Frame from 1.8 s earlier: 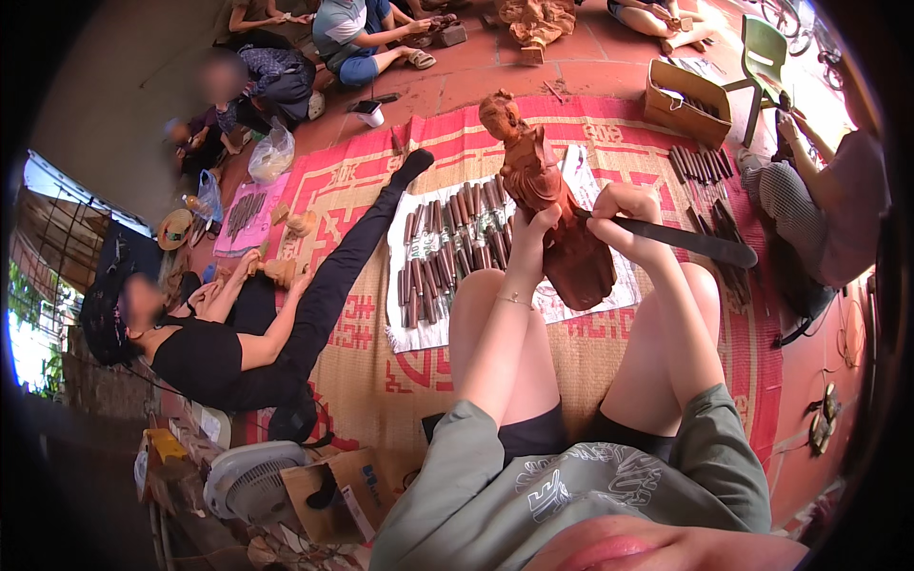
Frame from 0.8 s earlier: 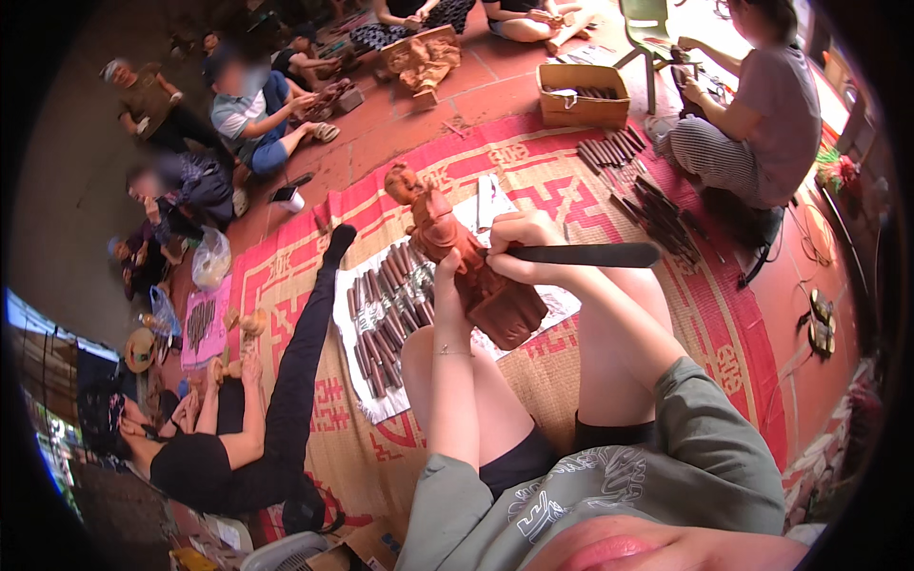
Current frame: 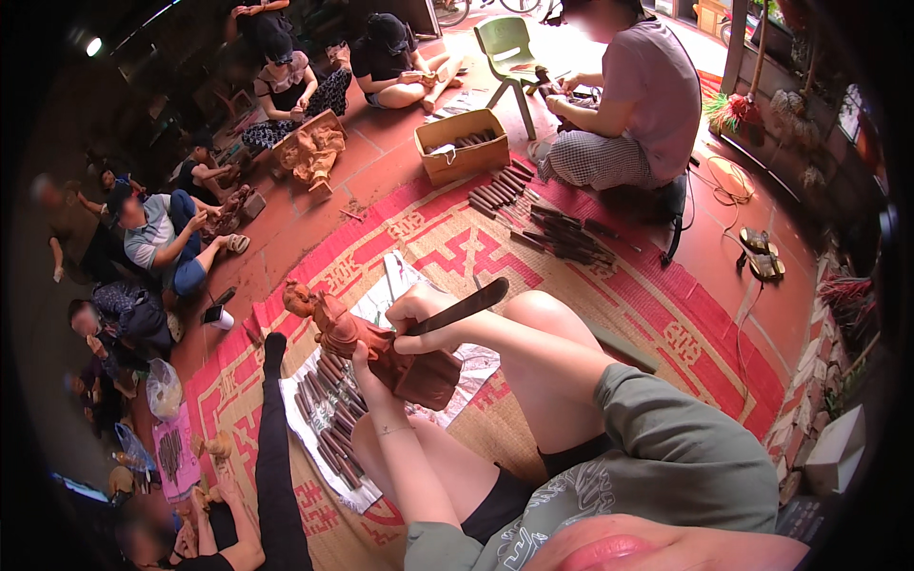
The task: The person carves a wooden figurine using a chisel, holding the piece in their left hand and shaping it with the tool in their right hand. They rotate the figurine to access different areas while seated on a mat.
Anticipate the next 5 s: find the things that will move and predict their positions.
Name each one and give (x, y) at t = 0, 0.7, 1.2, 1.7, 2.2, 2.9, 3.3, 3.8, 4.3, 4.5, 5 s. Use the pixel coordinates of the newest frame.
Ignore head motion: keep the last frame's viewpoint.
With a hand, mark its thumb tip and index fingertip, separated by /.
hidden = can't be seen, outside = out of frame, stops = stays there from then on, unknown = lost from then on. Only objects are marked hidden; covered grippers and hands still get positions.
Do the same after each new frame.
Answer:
long flat dark metal chisel: (451, 314) (483, 275) (456, 293) (445, 301) (444, 293) (454, 287) (453, 284) (465, 295) (463, 295) (464, 298) (470, 290)
left hand: (357, 342)/(376, 323) (342, 346)/(363, 328) (343, 344)/(352, 325) (342, 343)/(347, 323) (354, 340)/(352, 322) (353, 343)/(354, 324) (356, 341)/(358, 324) (359, 341)/(357, 325) (360, 340)/(353, 324) (361, 339)/(351, 323) (363, 338)/(344, 326)
right hand: (405, 343)/(413, 334) (409, 321)/(421, 315) (398, 317)/(400, 314) (391, 323)/(396, 321) (380, 324)/(389, 320) (386, 323)/(396, 320) (390, 319)/(397, 319) (395, 320)/(406, 318) (393, 321)/(403, 319) (395, 321)/(405, 318) (401, 310)/(410, 311)

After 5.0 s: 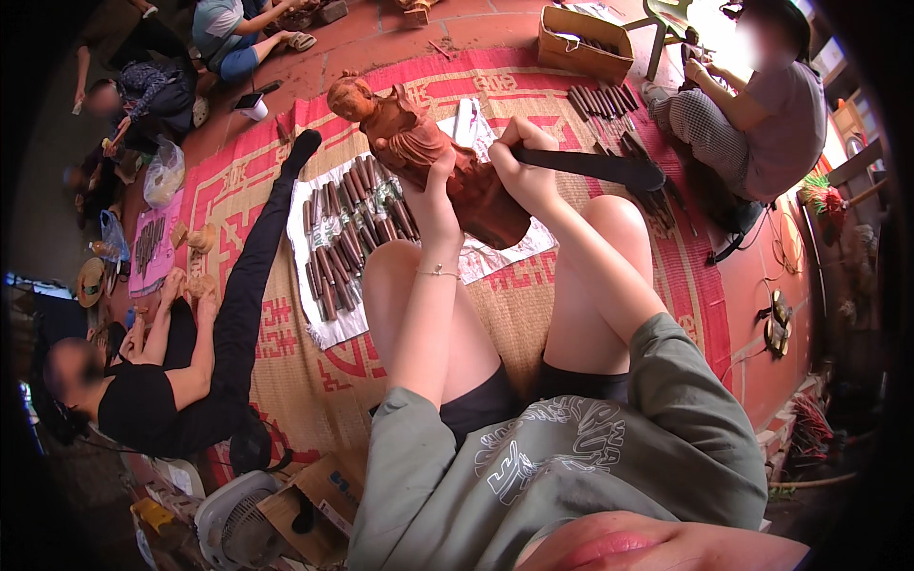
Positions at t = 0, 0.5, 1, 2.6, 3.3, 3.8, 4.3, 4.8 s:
reddish-brown wooden figurine: (431, 160) (422, 149) (401, 158) (407, 156) (396, 159) stops
long flat dark metal chisel: (578, 163) (565, 152) (574, 149) (561, 167) (570, 171) (556, 169) (565, 164) (555, 161)
left hand: (443, 154)/(420, 135) (455, 156)/(404, 131) (419, 157)/(387, 139) (438, 163)/(406, 139) (426, 159)/(388, 140) stops
right hand: (495, 145)/(504, 150) (480, 147)/(491, 150) (491, 140)/(503, 150) (470, 149)/(487, 155) (473, 146)/(491, 154) (468, 151)/(487, 157) stops

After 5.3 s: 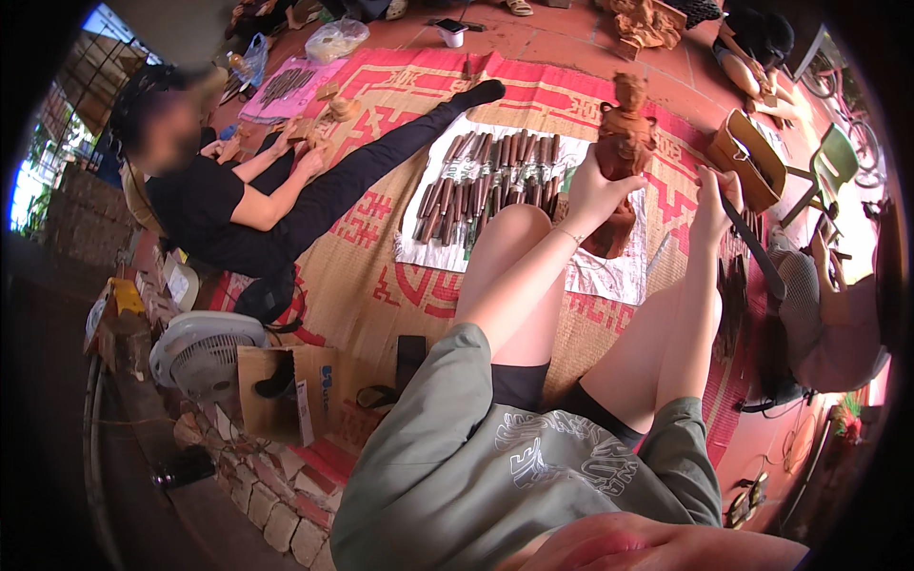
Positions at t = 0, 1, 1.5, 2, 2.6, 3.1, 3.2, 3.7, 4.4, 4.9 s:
reddish-brown wooden figurine: (621, 160) (743, 167) (625, 183) (610, 176) (604, 175) (610, 176) (611, 175) (610, 171) stops
long flat dark metal chisel: (745, 234) (786, 268) (753, 226) (712, 208) (703, 210) (693, 211) (692, 213) (692, 228) (688, 232) (685, 230)
left hand: (643, 181)/(614, 151) (724, 200)/(714, 154) (632, 171)/(631, 166) (598, 134)/(616, 138) (594, 138)/(610, 139) (596, 139)/(622, 146) (597, 139)/(621, 144) (600, 138)/(621, 144) (596, 138)/(616, 141) (602, 141)/(617, 138)
right hand: (704, 167)/(710, 184) (764, 183)/(761, 189) (692, 181)/(706, 193) (644, 170)/(658, 183) (646, 174)/(652, 179) (641, 169)/(645, 173) (642, 169)/(646, 174) (645, 175)/(648, 180) stops

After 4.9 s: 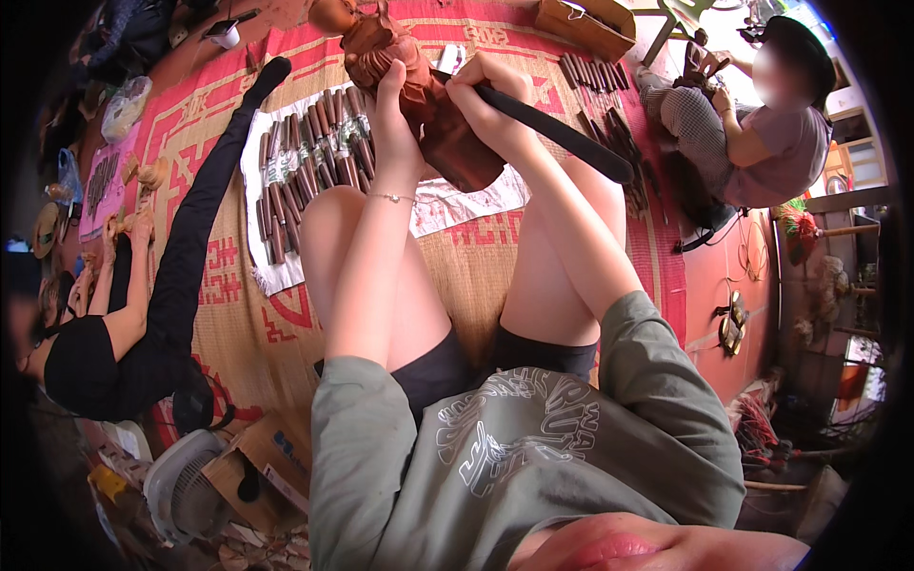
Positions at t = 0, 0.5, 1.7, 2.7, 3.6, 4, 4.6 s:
reddish-brown wooden figurine: (408, 93) (407, 93) (407, 92) (399, 82) (429, 102) (452, 101) (448, 106)
long flat dark metal chisel: (537, 120) (553, 117) (557, 115) (558, 117) (585, 120) (578, 129) (591, 130)
left hand: (387, 68)/(408, 54) (384, 67)/(401, 52) (389, 69)/(402, 53) (386, 74)/(385, 49) (362, 69)/(408, 48) (395, 67)/(445, 54) (387, 68)/(430, 49)
right hand: (459, 86)/(466, 90) (467, 88)/(471, 91) (473, 87)/(479, 94) (470, 85)/(477, 87) (473, 97)/(496, 92) (468, 89)/(489, 93) (475, 101)/(500, 107)

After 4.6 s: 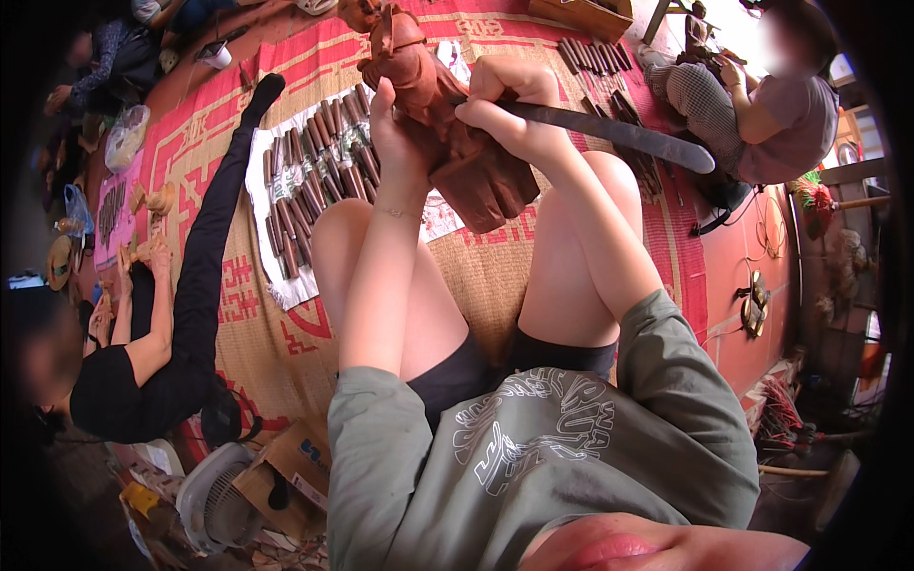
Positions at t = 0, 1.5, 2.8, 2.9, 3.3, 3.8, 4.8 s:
long flat dark metal chisel: (590, 126) (576, 132) (575, 138) (570, 137) (572, 140) (569, 139) (585, 139)

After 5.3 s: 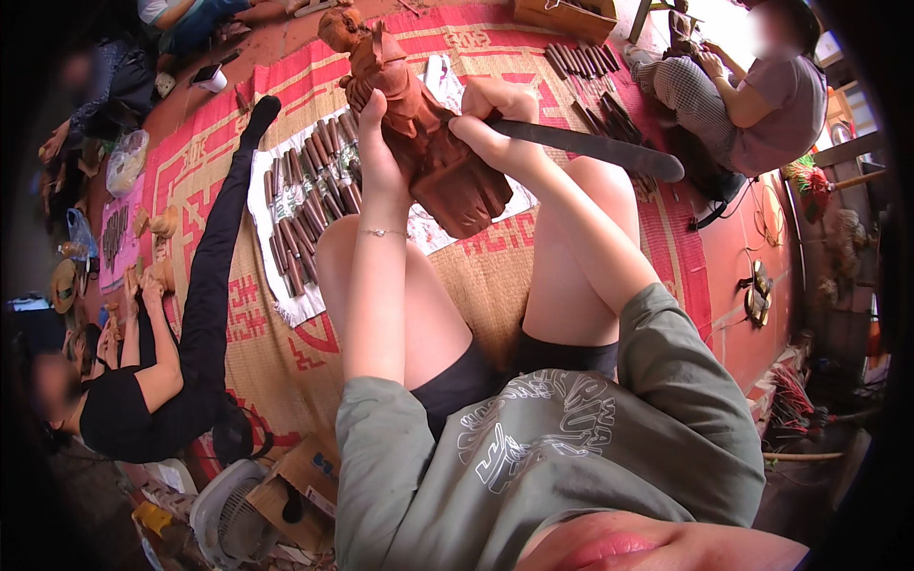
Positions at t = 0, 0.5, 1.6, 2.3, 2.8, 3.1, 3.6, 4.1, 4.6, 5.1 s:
reddish-brown wooden figurine: (418, 123) (412, 125) (410, 120) (415, 119) (415, 121) (408, 119) (407, 118) (407, 117) stops
long flat dark metal chisel: (568, 140) (563, 136) (560, 122) (568, 107) (561, 118) (559, 106) (559, 95) (552, 111) (558, 105) (546, 108)
right hand: (453, 117)/(485, 123) (450, 117)/(467, 121) (446, 110)/(472, 116) (452, 112)/(482, 114) (446, 107)/(464, 110) (448, 105)/(467, 112) (451, 106)/(474, 112) (446, 110)/(463, 110) (451, 108)/(469, 112) (448, 105)/(460, 107)

